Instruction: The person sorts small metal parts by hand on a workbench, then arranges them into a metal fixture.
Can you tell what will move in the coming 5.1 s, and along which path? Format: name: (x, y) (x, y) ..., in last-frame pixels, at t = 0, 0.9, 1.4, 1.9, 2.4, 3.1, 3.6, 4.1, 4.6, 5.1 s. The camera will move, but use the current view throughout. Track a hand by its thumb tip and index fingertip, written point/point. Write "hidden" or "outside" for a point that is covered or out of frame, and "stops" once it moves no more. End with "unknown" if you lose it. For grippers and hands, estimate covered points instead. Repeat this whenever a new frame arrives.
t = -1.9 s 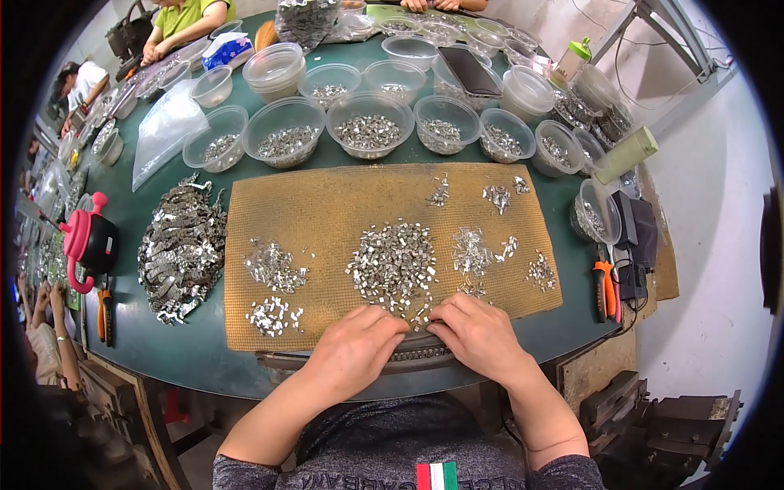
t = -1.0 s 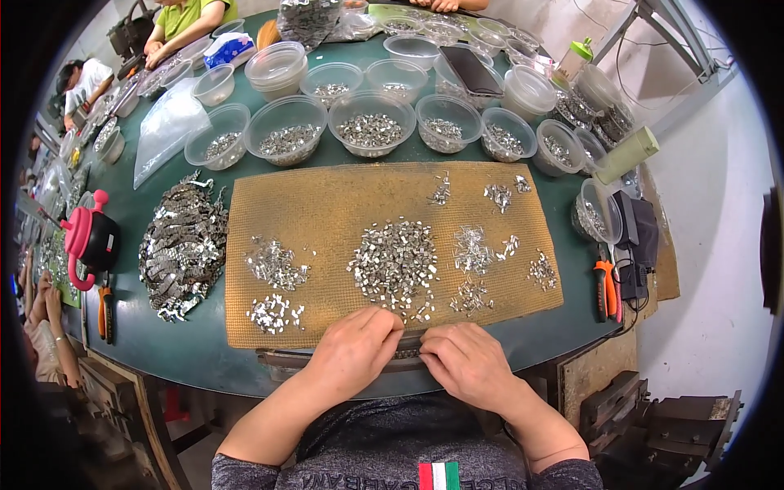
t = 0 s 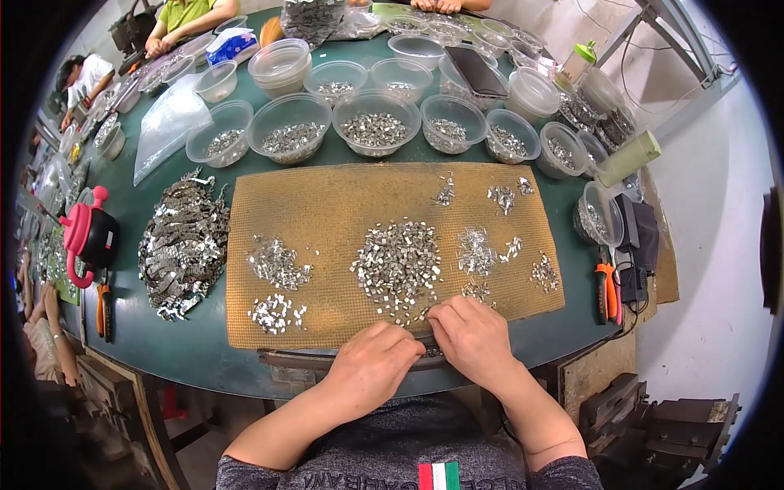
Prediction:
left hand: (411, 359)/(418, 351) (400, 330)/(399, 323) (399, 328)/(393, 324) (376, 337)/(374, 328) (376, 346)/(372, 338) (371, 345)/(368, 337) (383, 357)/(380, 350) (388, 365)/(389, 357) (380, 361)/(385, 351) (376, 335)/(384, 321)
right hand: (435, 321)/(435, 316) (437, 321)/(438, 316) (436, 322)/(438, 318) (419, 357)/(418, 349) (421, 340)/(421, 331) (411, 341)/(413, 335) (413, 333)/(417, 326) (414, 333)/(417, 326) (406, 359)/(403, 347) (409, 320)/(407, 312)

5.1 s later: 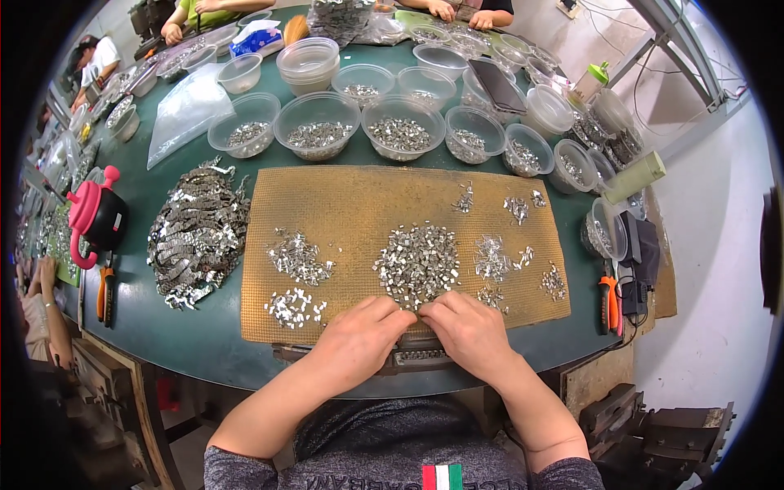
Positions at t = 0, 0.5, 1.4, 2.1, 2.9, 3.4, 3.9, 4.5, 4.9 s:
slotted metal fixture: (421, 356) (421, 356) (421, 356) (421, 356) (421, 356) (436, 356) (435, 357) (480, 349) (444, 349)
flat dark metal bar: (294, 355) (294, 355) (294, 355) (294, 355) (294, 355) (340, 359) (329, 369) (474, 360) (444, 360)
left hand: (397, 332)/(407, 319) (412, 325)/(409, 318) (400, 357)/(399, 348) (399, 355)/(405, 346) (404, 359)/(406, 346) (312, 361)/(301, 347) (301, 385)/(278, 369) (459, 379)/(473, 356) (400, 370)/(401, 339)
right hand: (428, 319)/(427, 312) (435, 328)/(436, 322) (433, 353)/(432, 343) (467, 348)/(468, 339) (462, 353)/(469, 342) (468, 355)/(479, 341) (471, 354)/(481, 340) (501, 354)/(502, 337) (492, 368)/(499, 356)

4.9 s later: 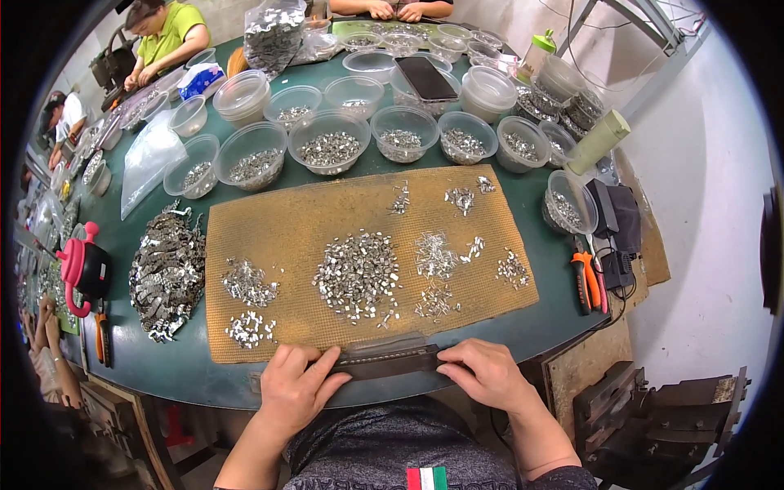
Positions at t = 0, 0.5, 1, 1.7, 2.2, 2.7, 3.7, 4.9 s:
left hand: (346, 379)/(338, 350) (348, 393)/(341, 375) (345, 394)/(332, 370) (344, 392)/(334, 372) (301, 361)/(294, 349) (272, 291)/(268, 284) (277, 326)/(276, 316) (319, 356)/(316, 347)
right hand: (440, 371)/(444, 357) (442, 387)/(433, 350) (414, 230)/(409, 216) (422, 216)/(423, 212) (418, 223)/(425, 220) (458, 283)/(452, 274) (428, 370)/(422, 361) (457, 311)/(463, 306)

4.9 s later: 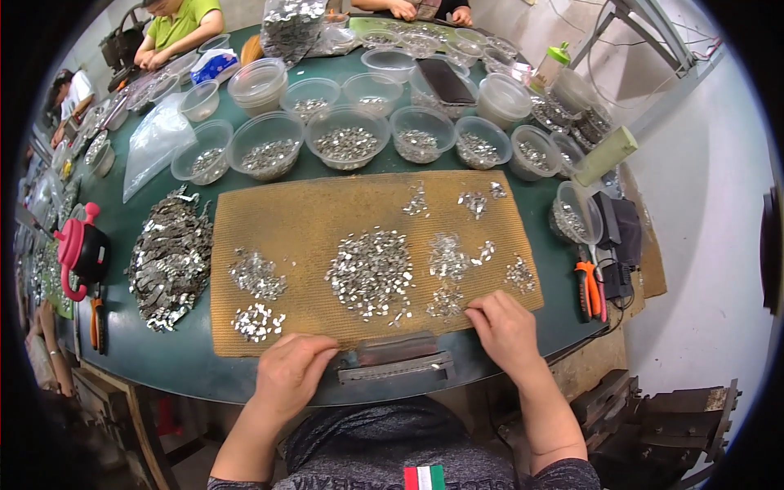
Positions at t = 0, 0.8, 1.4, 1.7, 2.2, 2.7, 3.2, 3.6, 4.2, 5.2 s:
left hand: (332, 352)/(330, 343) (366, 379)/(365, 372) (366, 383)/(367, 372) (363, 382)/(364, 371) (281, 304)/(279, 292) (284, 260)/(282, 255) (293, 307)/(288, 299) (311, 346)/(307, 331) (328, 356)/(327, 348) (371, 380)/(370, 372)
right hand: (468, 312)/(475, 308) (449, 352)/(450, 344) (434, 368)/(432, 361) (434, 371)/(429, 361) (437, 370)/(431, 363) (483, 312)/(484, 301) (480, 312)/(482, 307) (448, 355)/(447, 349) (428, 369)/(424, 362) (437, 370)/(429, 355)

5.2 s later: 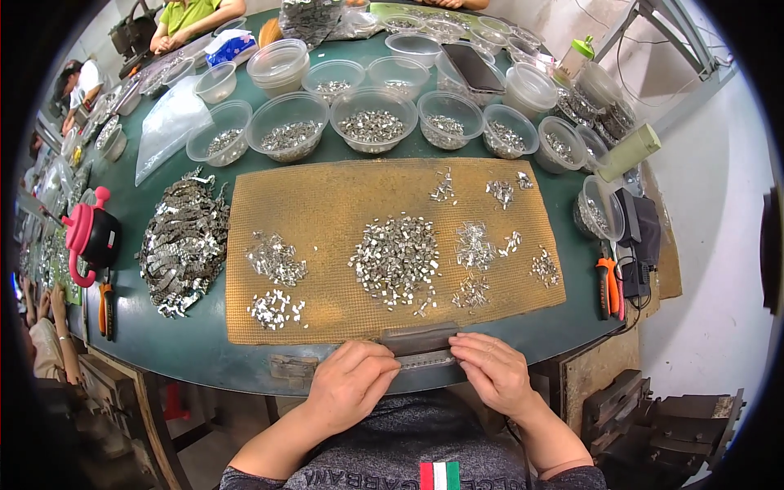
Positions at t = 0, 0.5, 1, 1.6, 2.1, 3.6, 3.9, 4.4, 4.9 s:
left hand: (394, 371)/(394, 363) (396, 375)/(397, 365) (381, 371)/(385, 357) (297, 276)/(296, 264) (299, 271)/(295, 266) (318, 359)/(313, 350) (317, 360)/(311, 349) (316, 360)/(312, 351) (326, 362)/(324, 355)
right hand: (461, 363)/(454, 347) (497, 324)/(496, 313) (471, 317)/(477, 310) (479, 318)/(484, 313) (451, 355)/(452, 348) (329, 299)/(299, 285) (341, 296)/(319, 285) (326, 282)/(324, 274) (376, 312)/(378, 305)

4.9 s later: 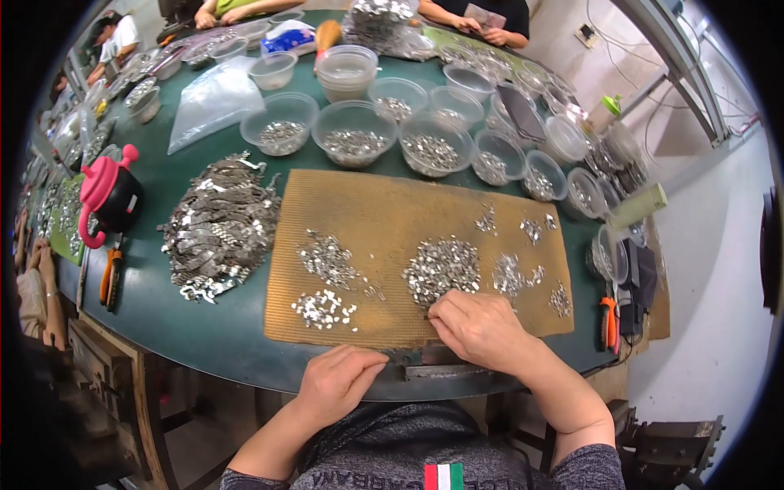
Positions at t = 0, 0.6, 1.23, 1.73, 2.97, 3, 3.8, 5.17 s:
left hand: (381, 366)/(382, 359) (444, 378)/(446, 371) (443, 383)/(452, 373) (389, 351)/(395, 339) (359, 289)/(364, 282) (361, 290)/(365, 284) (392, 345)/(393, 339) (421, 365)/(422, 353)
right hand: (435, 323)/(439, 317) (449, 337)/(450, 331) (481, 373)/(484, 367) (481, 382)/(480, 372) (445, 325)/(445, 317) (453, 328)/(452, 320) (473, 373)/(475, 367) (472, 378)/(473, 371)

